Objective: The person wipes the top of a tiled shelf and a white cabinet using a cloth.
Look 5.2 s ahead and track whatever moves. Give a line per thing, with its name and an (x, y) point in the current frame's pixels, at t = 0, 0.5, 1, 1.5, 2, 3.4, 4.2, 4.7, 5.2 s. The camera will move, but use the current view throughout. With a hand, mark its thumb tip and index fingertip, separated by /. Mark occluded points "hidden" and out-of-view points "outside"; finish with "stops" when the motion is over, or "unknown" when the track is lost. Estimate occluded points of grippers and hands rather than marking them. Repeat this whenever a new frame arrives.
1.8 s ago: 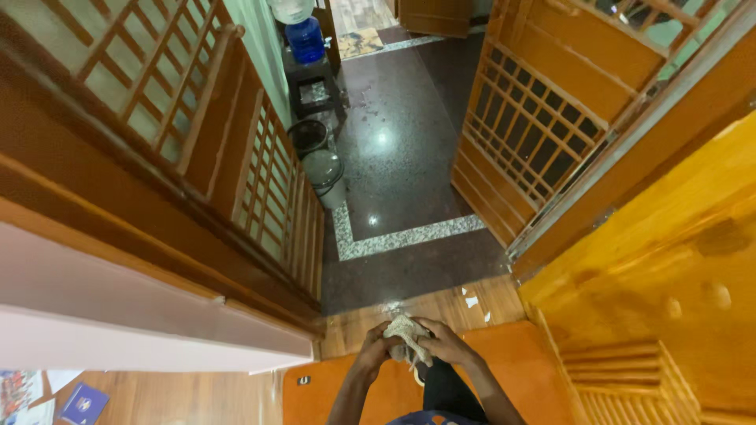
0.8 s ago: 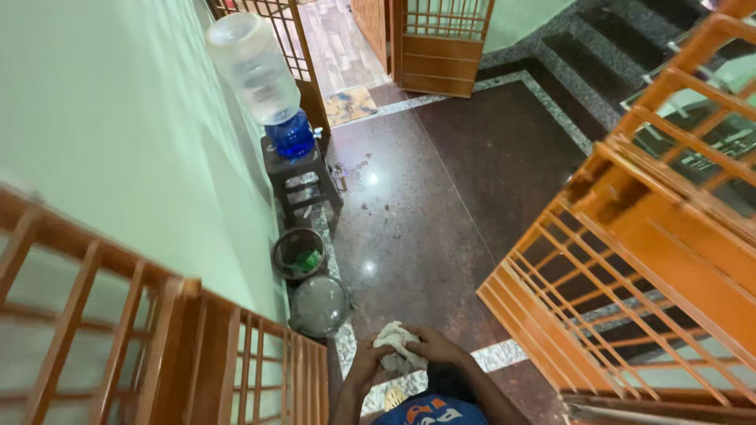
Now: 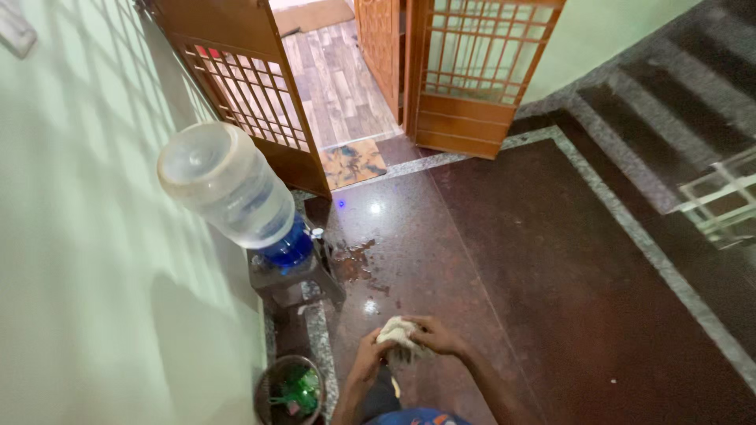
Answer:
cream knitted cloth: (399, 336) (372, 221) (374, 131) (339, 76) (315, 40) outside (118, 21) (70, 28) (15, 57)
left hand: (395, 340)/(397, 329) (366, 221)/(370, 215) (371, 136)/(372, 135) (340, 75)/(340, 74) (316, 41)/(314, 43) outside/(198, 5) (121, 18)/(118, 24) (74, 25)/(71, 32) (16, 49)/(14, 59)
right hand: (409, 332)/(402, 317) (378, 223)/(374, 212) (384, 125)/(379, 123) (349, 77)/(341, 74) (320, 32)/(313, 36) outside (124, 18)/(111, 25) (74, 22)/(64, 32) (21, 53)/(13, 64)

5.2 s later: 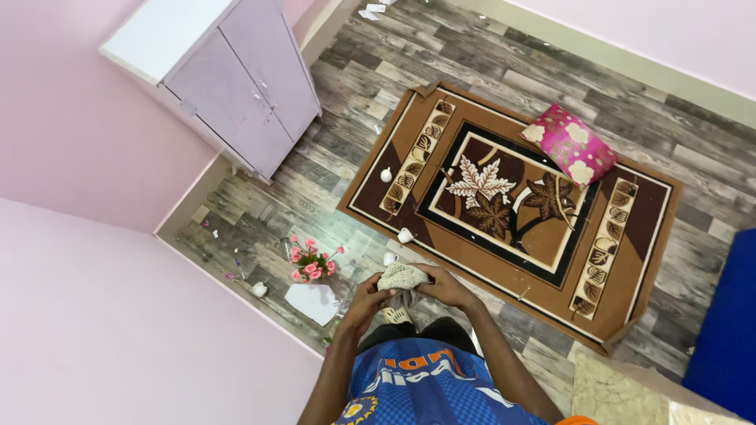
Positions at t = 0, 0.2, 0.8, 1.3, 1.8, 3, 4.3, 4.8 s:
cream knitted cloth: (403, 279) (386, 239) (342, 128) (272, 86) (194, 46) (137, 46) (146, 73) (114, 53)
left hand: (393, 291)/(395, 276) (377, 250)/(378, 237) (338, 134)/(333, 127) (272, 97)/(267, 92) (197, 58)/(183, 57) (144, 62)/(121, 61) (153, 83)/(154, 99) (108, 56)/(110, 68)
right hand: (417, 290)/(405, 266) (401, 247)/(391, 230) (357, 127)/(342, 120) (288, 82)/(273, 80) (211, 41)/(194, 34) (151, 56)/(139, 51) (150, 70)/(137, 64) (115, 54)/(109, 48)

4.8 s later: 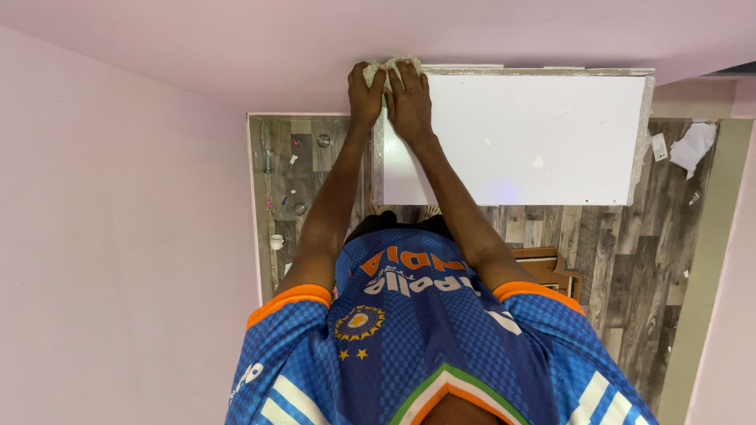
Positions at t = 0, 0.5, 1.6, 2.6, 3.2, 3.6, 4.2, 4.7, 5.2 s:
cream knitted cloth: (390, 72) (390, 133) (397, 106) (417, 72) (422, 165) (427, 174) (441, 82) (442, 82) (458, 164)
left hand: (381, 67)/(370, 61) (381, 145)/(368, 135) (398, 128)/(393, 105) (412, 88)/(400, 64) (414, 191)/(412, 171) (422, 195)/(418, 169) (437, 97)/(429, 71) (435, 100)/(431, 74) (453, 186)/(453, 159)
right hand: (387, 89)/(391, 69) (389, 161)/(389, 140) (408, 127)/(409, 107) (428, 89)/(437, 69) (429, 187)/(432, 168) (433, 197)/(435, 176) (447, 103)/(456, 83) (451, 100)/(458, 78) (460, 186)/(470, 167)

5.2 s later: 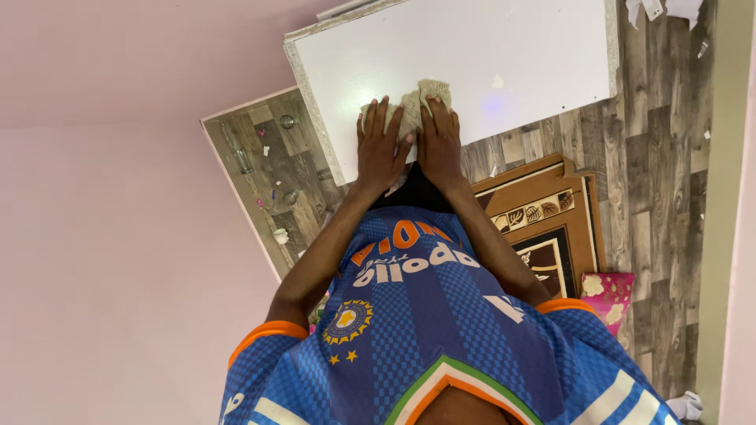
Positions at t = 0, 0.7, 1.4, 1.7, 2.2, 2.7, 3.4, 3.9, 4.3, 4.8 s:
cream knitted cloth: (409, 109) (425, 67) outside (457, 33) (488, 105) (487, 17) (517, 7) (550, 87) outside outside
left hand: (410, 135)/(400, 106) (422, 96)/(418, 66) (431, 12)/outside (457, 64)/(446, 33) (482, 133)/(483, 102) (477, 46)/(479, 10) (511, 35)/outside (538, 122)/(547, 83) (551, 33)/outside outside
right hand: (420, 132)/(424, 107) (438, 93)/(437, 63) (442, 9)/outside (468, 58)/(468, 28) (497, 126)/(500, 99) (498, 39)/(501, 10) (526, 30)/(527, 1) (561, 106)/(563, 81) (567, 17)/outside outside

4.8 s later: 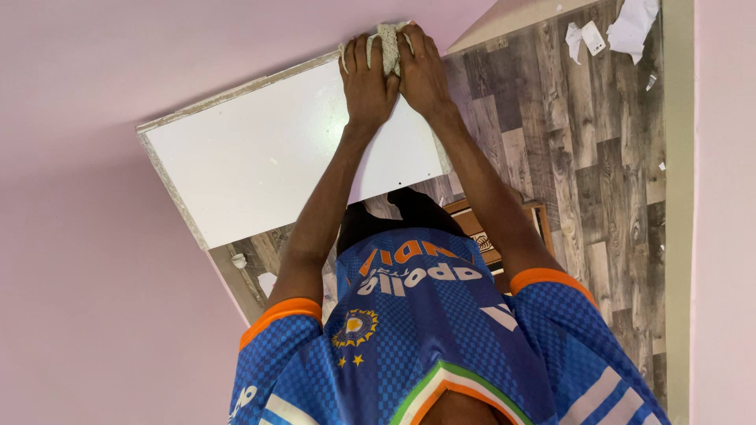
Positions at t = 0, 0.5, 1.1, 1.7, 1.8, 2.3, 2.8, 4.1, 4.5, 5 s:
cream knitted cloth: (387, 45) (410, 89) (417, 171) (314, 202) (296, 210) (246, 227) (268, 221) (266, 229) (257, 229) (278, 215)
left hand: (391, 75)/(375, 38) (410, 115)/(403, 79) (398, 199)/(411, 170) (300, 228)/(302, 203) (282, 231)/(281, 208) (245, 249)/(228, 231) (267, 246)/(256, 225) (274, 248)/(231, 241) (240, 240)/(250, 232) (265, 220)/(263, 211)
right hand: (405, 66)/(402, 34) (426, 100)/(426, 76) (427, 186)/(429, 165) (332, 215)/(326, 198) (316, 221)/(308, 204) (279, 227)/(260, 220) (297, 230)/(279, 220) (291, 232)/(284, 217) (267, 237)/(274, 228) (286, 216)/(286, 202)

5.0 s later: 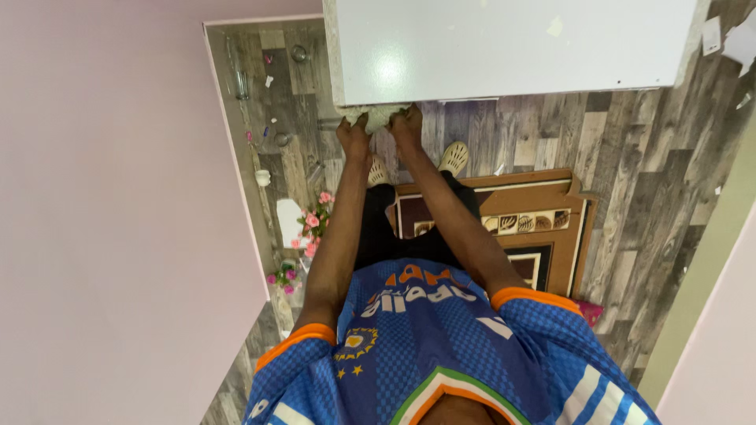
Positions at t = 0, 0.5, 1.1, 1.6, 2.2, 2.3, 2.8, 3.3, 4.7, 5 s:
cream knitted cloth: (379, 116) (374, 126) (404, 124) (410, 127) (460, 123) (463, 122) (467, 126) (521, 118) (586, 126) (571, 121)
left hand: (365, 116)/(361, 107) (360, 119)/(359, 113) (392, 125)/(361, 124) (395, 109)/(382, 112) (454, 122)/(430, 106) (455, 123)/(430, 107) (445, 111)/(447, 108) (509, 117)/(497, 105) (579, 121)/(573, 115) (544, 122)/(540, 110)
right hand: (391, 118)/(394, 103) (395, 120)/(393, 115) (428, 123)/(436, 122) (434, 105)/(436, 105) (490, 120)/(493, 107) (491, 113)/(495, 104) (499, 105)/(496, 103) (547, 113)/(551, 106) (608, 122)/(618, 118) (598, 120)/(612, 108)

